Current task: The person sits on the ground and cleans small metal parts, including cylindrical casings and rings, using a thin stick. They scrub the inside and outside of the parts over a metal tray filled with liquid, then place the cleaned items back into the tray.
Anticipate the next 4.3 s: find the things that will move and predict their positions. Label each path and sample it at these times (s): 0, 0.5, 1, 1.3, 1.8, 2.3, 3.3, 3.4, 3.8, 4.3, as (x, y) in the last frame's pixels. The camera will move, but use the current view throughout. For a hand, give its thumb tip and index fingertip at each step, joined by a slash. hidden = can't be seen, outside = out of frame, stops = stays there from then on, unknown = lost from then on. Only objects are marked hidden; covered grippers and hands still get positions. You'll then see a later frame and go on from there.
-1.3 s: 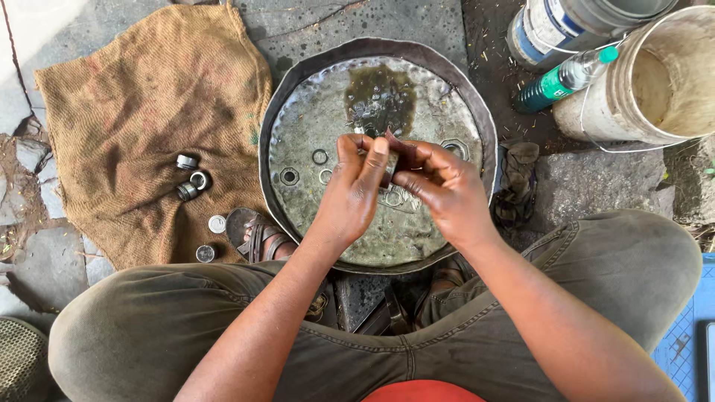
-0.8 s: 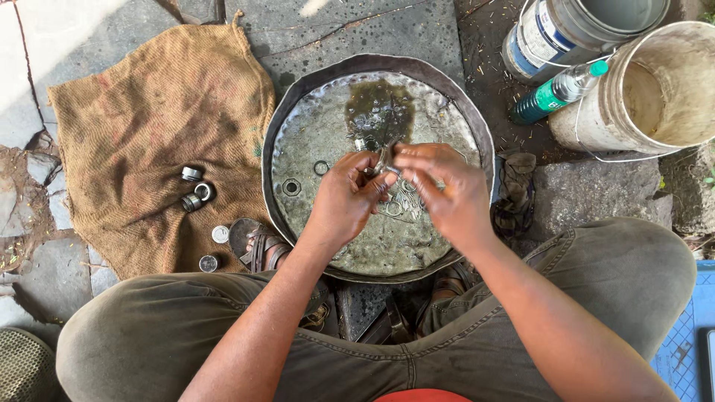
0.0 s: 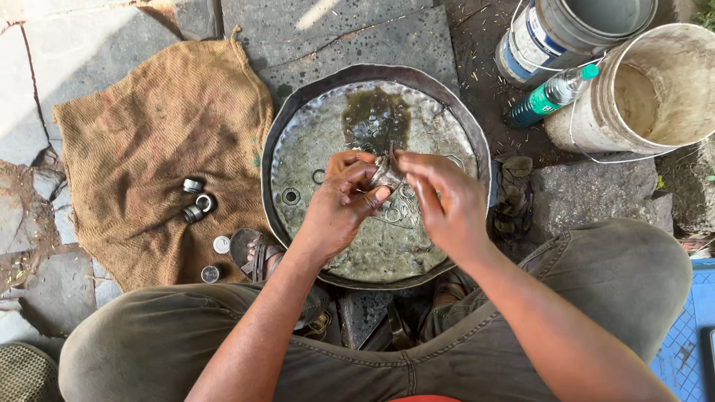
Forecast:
cylindrical metal casing: (385, 176) (383, 179) (380, 181) (383, 178) (362, 190) (363, 192) (362, 188) (372, 184) stops
small reddish-brown sandpaper piece: (392, 157) (385, 163) (383, 164) (387, 160) (369, 177) (366, 174) (368, 174) (381, 156) (375, 177) (377, 172)
left hand: (385, 192)/(380, 176) (387, 195)/(376, 185) (391, 195)/(385, 186) (388, 197)/(378, 181) (380, 195)/(374, 173) (382, 196)/(370, 180) (379, 196)/(370, 170) (382, 198)/(370, 179) (380, 199)/(370, 173) (383, 196)/(364, 183)
right hand: (414, 184)/(397, 172) (410, 181)/(396, 173) (402, 190)/(388, 177) (407, 186)/(390, 174) (404, 189)/(379, 184) (385, 195)/(374, 185) (395, 199)/(377, 179) (396, 192)/(386, 167) (386, 201)/(378, 188) (387, 202)/(375, 191)

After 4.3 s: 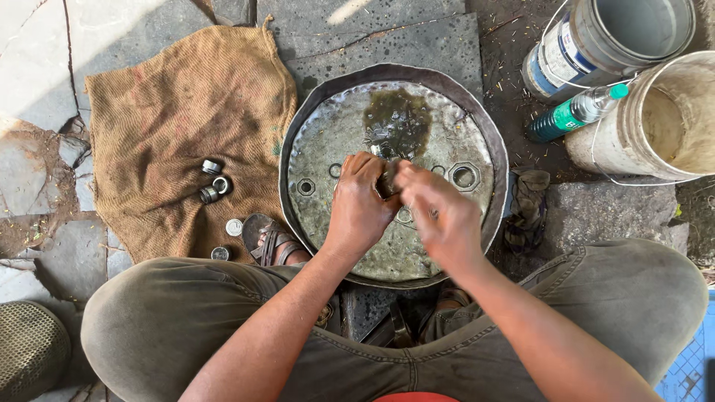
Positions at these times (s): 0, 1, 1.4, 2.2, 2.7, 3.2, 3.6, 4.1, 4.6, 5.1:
cylindrical metal casing: (388, 182) (387, 181) (396, 177) (367, 174) (360, 159) (359, 157) (369, 147) (372, 141) (369, 161) (392, 183)
small reddish-brown sandpaper piece: (394, 171) (387, 183) (410, 158) (401, 200) (398, 216) stops
small dark gray scrubbing rag: hidden hidden hidden hidden (440, 206) (432, 136) (396, 88) (428, 98) (378, 136) (400, 158)
left hand: (402, 193)/(385, 178) (392, 180)/(393, 172) (407, 193)/(395, 166) (362, 144)/(364, 166) (346, 139)/(360, 156) (348, 140)/(358, 158) (360, 136)/(369, 149) (357, 126)/(368, 144) (359, 143)/(372, 158) (387, 162)/(401, 178)
right hand: (407, 197)/(396, 186) (409, 201)/(397, 188) (415, 189)/(406, 175) (410, 194)/(411, 187) (449, 195)/(450, 187) (428, 144)/(433, 134) (402, 116)/(390, 97) (423, 118)/(409, 107) (375, 153)/(376, 135) (396, 155)/(402, 162)

